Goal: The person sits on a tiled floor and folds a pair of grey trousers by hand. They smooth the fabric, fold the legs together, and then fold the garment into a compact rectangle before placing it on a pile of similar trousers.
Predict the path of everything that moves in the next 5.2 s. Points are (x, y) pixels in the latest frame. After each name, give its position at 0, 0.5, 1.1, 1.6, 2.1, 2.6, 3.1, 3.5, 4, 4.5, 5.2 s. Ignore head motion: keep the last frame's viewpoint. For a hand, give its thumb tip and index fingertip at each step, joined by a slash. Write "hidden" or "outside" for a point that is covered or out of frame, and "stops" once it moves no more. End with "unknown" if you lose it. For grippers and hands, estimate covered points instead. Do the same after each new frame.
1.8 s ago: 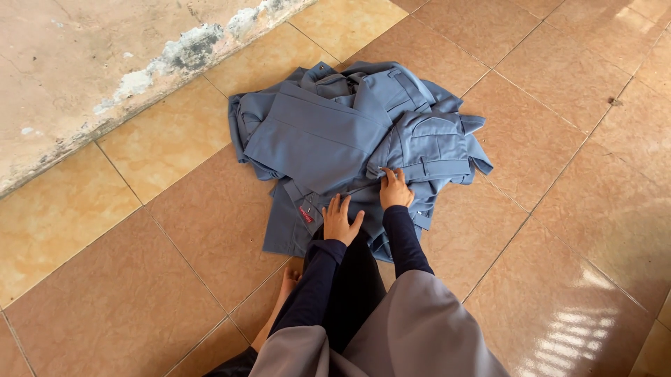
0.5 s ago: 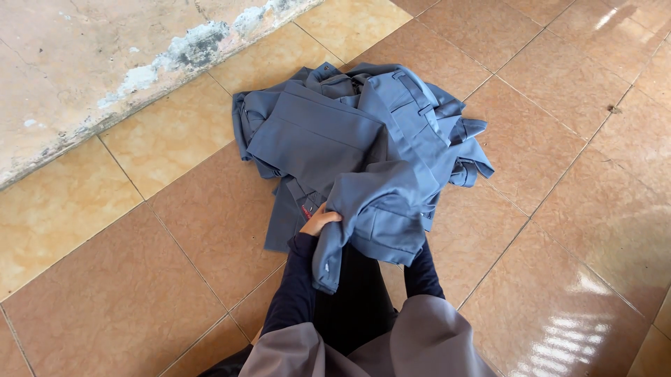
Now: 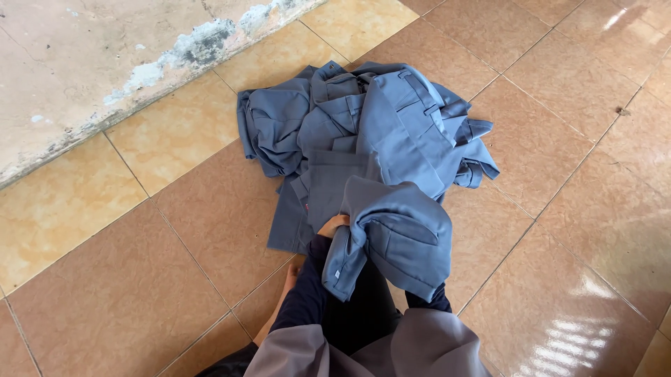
blue-grey trousers: (386, 222) (387, 211) (317, 207) (202, 263) (178, 279) (185, 274) (146, 286) (159, 295) (144, 299) (135, 304) (158, 295)
left hand: (353, 216)/(346, 189) (360, 217)/(359, 197) (285, 222)/(278, 196) (157, 303)/(157, 285) (216, 297)/(186, 299) (208, 307)/(192, 305) (100, 329)/(124, 309) (145, 339)/(153, 352) (123, 329)/(138, 314) (96, 348)/(138, 315) (157, 339)/(161, 327)
right hand: (463, 191)/(473, 176) (506, 196)/(504, 186) (340, 188)/(342, 183) (230, 226)/(235, 225) (232, 265)/(232, 257) (239, 259)/(238, 253) (250, 253)/(248, 249) (251, 254)/(249, 250) (225, 300)/(220, 253) (190, 280)/(166, 274) (209, 245)/(205, 242)

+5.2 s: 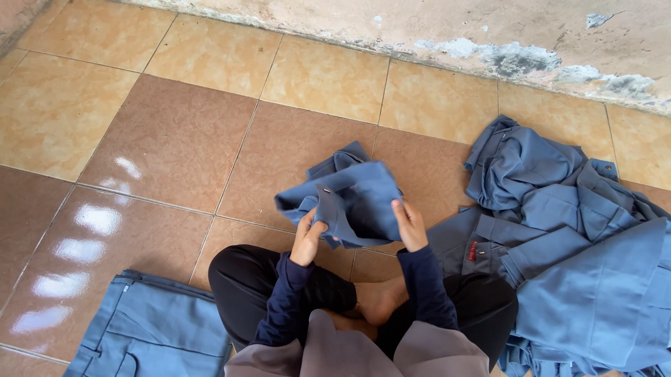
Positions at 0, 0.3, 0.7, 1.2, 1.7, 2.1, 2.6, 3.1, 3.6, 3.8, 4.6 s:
blue-grey trousers: (344, 199) (361, 194) (347, 192) (343, 195) (322, 193) (356, 175) (340, 177) (342, 187) (345, 191) stops
left hand: (327, 226)/(337, 222) (315, 233)/(319, 229) (320, 202)/(324, 205) (326, 203)/(296, 197) (288, 203)/(278, 181) (292, 175)/(297, 159) (241, 186)/(239, 184) (357, 236)/(353, 219) (342, 215)/(340, 211) (348, 218)/(344, 207) (312, 183)/(315, 180)
right hand: (396, 202)/(391, 196) (420, 190)/(416, 182) (349, 220)/(343, 208) (364, 223)/(361, 227) (372, 240)/(380, 225) (454, 162)/(449, 164) (397, 222)/(401, 226) (371, 215)/(373, 215) (370, 205)/(370, 204) (371, 209)/(370, 207) (366, 226)/(368, 232)

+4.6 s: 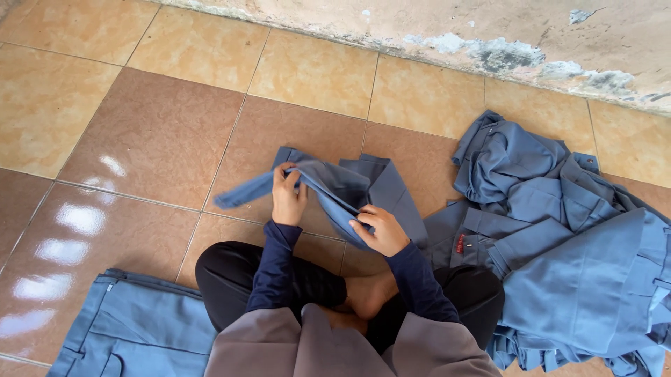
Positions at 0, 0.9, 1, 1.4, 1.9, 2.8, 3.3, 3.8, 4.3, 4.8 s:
blue-grey trousers: (335, 191) (315, 186) (317, 186) (334, 160) (317, 176) (281, 178) (264, 178) (269, 178) stops
left hand: (300, 180)/(303, 176) (223, 146)/(220, 140) (235, 149)/(227, 154) (268, 126)/(237, 125) (237, 210)/(212, 205) (263, 210)/(249, 195) (282, 220)/(263, 198) (287, 223)/(270, 197) stops
right hand: (354, 222)/(357, 228) (448, 227)/(458, 225) (458, 223)/(472, 210) (507, 182)/(512, 188) (410, 239)/(411, 228) (410, 240)/(418, 226) (409, 232)/(415, 229) (425, 230)/(430, 226) (411, 236)/(419, 232) (434, 223)/(431, 219)

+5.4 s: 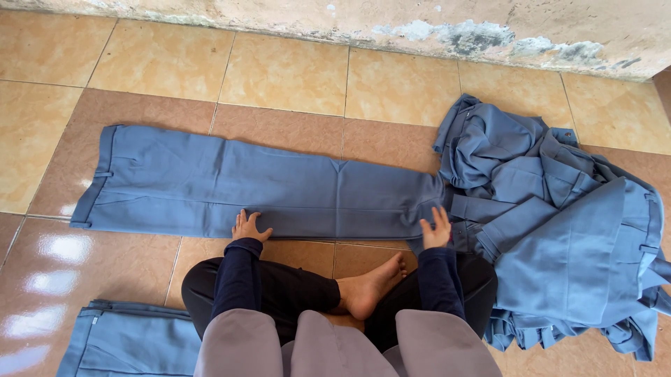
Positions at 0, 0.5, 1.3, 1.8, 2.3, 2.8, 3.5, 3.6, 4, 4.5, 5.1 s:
blue-grey trousers: (267, 190) (250, 189) (236, 187) (221, 186) (214, 185) (216, 186) (331, 198) (332, 198) (319, 197) (302, 197) (294, 194)
left hand: (273, 229)/(260, 214) (291, 219)/(286, 210) (318, 209)/(321, 198) (250, 202)/(258, 189) (221, 207)/(204, 203) (241, 214)/(224, 219) (271, 217)/(254, 205) (275, 222)/(254, 207) (278, 222)/(256, 206) (300, 213)/(292, 204) (302, 200)/(299, 195)
right hand: (421, 217)/(435, 206) (353, 232)/(363, 214) (344, 231)/(345, 217) (340, 235)/(347, 217) (323, 239)/(329, 223) (335, 226)/(330, 217) (446, 222)/(451, 213) (439, 222)/(444, 209) (401, 226)/(394, 211) (350, 226)/(340, 211) (341, 230)/(346, 217)

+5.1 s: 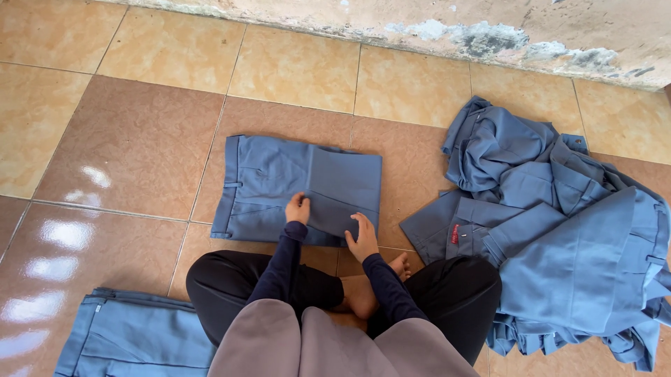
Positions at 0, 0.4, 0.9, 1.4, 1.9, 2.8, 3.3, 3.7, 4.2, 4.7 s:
blue-grey trousers: (299, 191) (288, 191) (282, 191) (319, 183) (314, 192) (337, 195) (336, 197) stops
left hand: (307, 197)/(304, 192) (239, 189)/(237, 182) (238, 209)/(214, 208) (283, 231)/(259, 194) (297, 221)/(282, 232) (296, 224)/(276, 216) (298, 226)/(280, 217) (298, 227)/(281, 215) (300, 231)/(285, 223) (301, 231)/(287, 223)
right hand: (345, 230)/(351, 216) (340, 238)/(344, 219) (329, 233)/(331, 221) (357, 231)/(364, 222) (340, 239)/(332, 214) (363, 240)/(373, 231) (361, 234)/(378, 228) (358, 245)/(373, 234) (356, 244)/(364, 237) (357, 238)/(362, 232)

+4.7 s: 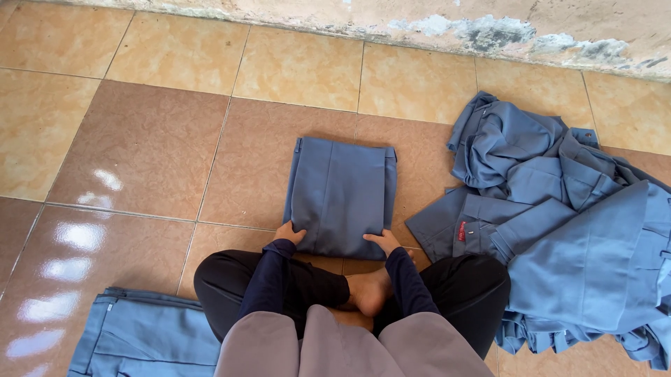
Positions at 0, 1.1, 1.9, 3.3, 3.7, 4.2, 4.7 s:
blue-grey trousers: (342, 198) (343, 197) (341, 199) (400, 169) (376, 193) (378, 195) (340, 192)
left hand: (307, 229)/(294, 221) (310, 229)/(298, 225) (302, 203)/(292, 206) (398, 220)/(390, 197) (313, 203)/(310, 201) (335, 218)/(324, 214) (295, 219)/(286, 219)
right hand: (363, 235)/(368, 229) (368, 235)/(377, 236) (375, 211)/(384, 216) (386, 181)/(396, 161) (322, 232)/(320, 210) (401, 233)/(412, 219) (375, 223)/(389, 203)

